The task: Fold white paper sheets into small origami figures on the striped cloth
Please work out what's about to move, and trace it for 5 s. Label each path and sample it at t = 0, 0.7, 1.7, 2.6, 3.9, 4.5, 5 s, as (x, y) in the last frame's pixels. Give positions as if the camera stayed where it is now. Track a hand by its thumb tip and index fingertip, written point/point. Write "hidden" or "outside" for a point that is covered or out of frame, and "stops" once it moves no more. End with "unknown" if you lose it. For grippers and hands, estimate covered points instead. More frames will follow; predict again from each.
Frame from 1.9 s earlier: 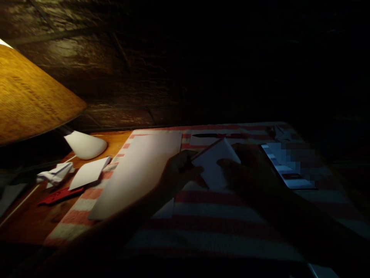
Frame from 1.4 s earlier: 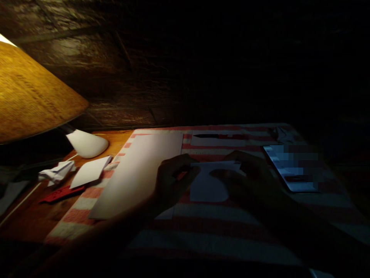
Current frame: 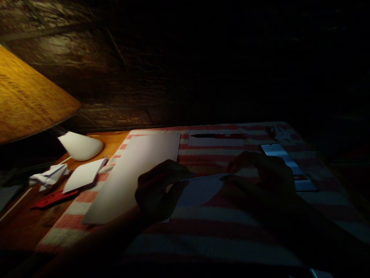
small folded white paper sheet: (200, 189) (202, 190) (204, 189) (205, 160) (211, 175) (213, 167) (208, 161)
left hand: (186, 179)/(196, 178) (187, 180)/(194, 181) (188, 171)/(193, 176) (198, 144)/(198, 148) (199, 152)/(197, 163) (202, 150)/(197, 160) (202, 150)/(200, 159)
right hand: (229, 178)/(230, 174) (230, 174)/(227, 175) (224, 169)/(230, 173) (219, 143)/(223, 148) (217, 153)/(218, 156) (221, 148)/(224, 157) (217, 149)/(220, 158)

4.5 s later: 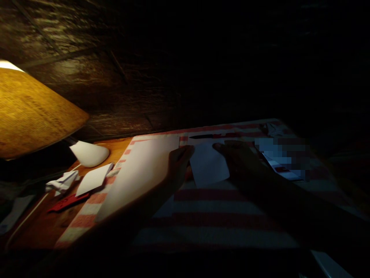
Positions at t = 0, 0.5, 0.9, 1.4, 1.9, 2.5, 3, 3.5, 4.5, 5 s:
small folded white paper sheet: (208, 164) (204, 159) (204, 157) (202, 154) (202, 154) (201, 153) (201, 148) (204, 144) (208, 182) (210, 187)
left hand: (197, 148)/(194, 159) (198, 149)/(197, 158) (197, 148)/(196, 159) (196, 146)/(194, 154) (196, 146)/(192, 157) (193, 145)/(190, 157) (192, 143)/(191, 152) (196, 147)/(196, 152) (208, 161)/(205, 164) (210, 163)/(205, 167)

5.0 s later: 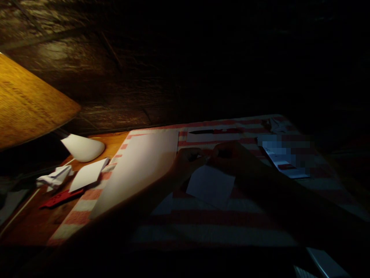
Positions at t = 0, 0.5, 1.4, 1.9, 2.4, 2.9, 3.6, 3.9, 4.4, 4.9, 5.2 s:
small folded white paper sheet: (210, 184) (212, 186) (207, 178) (206, 175) (208, 176) (207, 177) (209, 170) (210, 169) stops
left hand: (211, 160)/(205, 163) (211, 158)/(204, 164) (202, 155)/(199, 156) (206, 154)/(203, 156) (208, 156)/(203, 157) (208, 156)/(202, 159) (206, 149)/(201, 155) (205, 149)/(195, 155) (201, 148)/(197, 149) (201, 146)/(189, 151) (200, 145)/(188, 151)
right hand: (208, 160)/(216, 164) (208, 161)/(215, 165) (209, 156)/(215, 162) (211, 154)/(214, 159) (208, 155)/(213, 158) (208, 154)/(213, 158) (210, 149)/(216, 155) (212, 147)/(222, 153) (215, 144)/(226, 151) stops

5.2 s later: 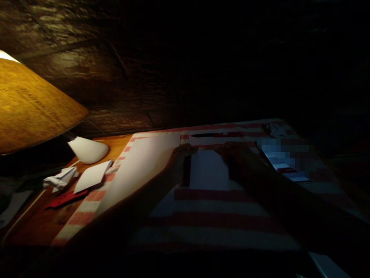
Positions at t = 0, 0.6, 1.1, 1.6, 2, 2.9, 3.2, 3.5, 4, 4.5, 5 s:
small folded white paper sheet: (209, 169) (214, 171) (211, 177) (210, 166) (210, 165) (206, 157) (207, 155) (211, 154) (214, 156) (212, 154) (214, 146)
left hand: (201, 148)/(189, 153) (209, 157)/(205, 161) (210, 159)/(204, 162) (206, 160)/(206, 162) (206, 159)/(203, 162) (192, 145)/(188, 149) (192, 143)/(189, 148) (195, 149)/(195, 139) (195, 146)/(196, 142) (198, 154)/(198, 146) (199, 150)/(197, 144)
right hand: (215, 149)/(228, 153) (215, 148)/(222, 154) (207, 161)/(212, 161) (210, 160)/(211, 161) (212, 159)/(212, 160) (220, 141)/(221, 146) (215, 147)/(224, 155) (218, 144)/(219, 148) (217, 145)/(218, 149) (218, 145)/(217, 146) (224, 141)/(224, 135)

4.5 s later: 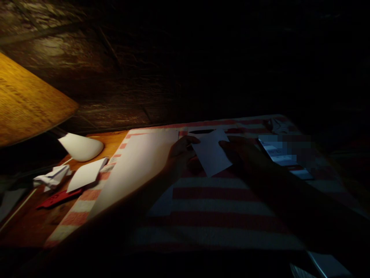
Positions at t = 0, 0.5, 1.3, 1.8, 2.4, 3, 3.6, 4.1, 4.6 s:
small folded white paper sheet: (212, 152) (214, 143) (204, 142) (205, 144) (207, 143) (203, 148) (214, 153) (219, 172) (222, 179)
left hand: (198, 152)/(197, 143) (198, 148)/(196, 142) (197, 143)/(192, 139) (196, 143)/(189, 133) (193, 142)/(191, 141) (197, 146)/(196, 151) (198, 147)/(207, 145) (212, 172)/(209, 153) (213, 177)/(217, 167)
right hand: (218, 142)/(217, 144) (225, 138)/(225, 132) (223, 140)/(219, 135) (217, 149)/(218, 142) (219, 146)/(222, 139) (226, 134)/(232, 127) (217, 150)/(218, 139) (223, 146)/(222, 142) (219, 152)/(220, 146)

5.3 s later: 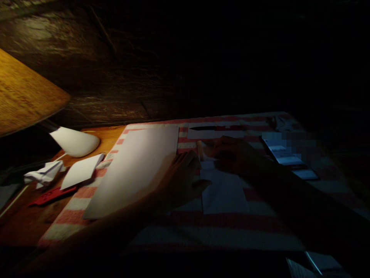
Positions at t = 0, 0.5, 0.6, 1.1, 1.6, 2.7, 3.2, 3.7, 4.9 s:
left hand: (207, 183)/(200, 173) (208, 183)/(211, 161) (208, 182)/(210, 162) (208, 183)/(204, 167) (208, 183)/(204, 164) (208, 183)/(207, 153) (208, 184)/(207, 156) (208, 183)/(207, 158) (208, 182)/(209, 154)
right hand: (217, 164)/(212, 159) (215, 168)/(210, 167) (215, 165)/(210, 167) (216, 165)/(208, 156) (213, 159)/(208, 153) (215, 161)/(205, 155) (215, 163)/(205, 156) (215, 165)/(205, 156) (219, 162)/(208, 155)

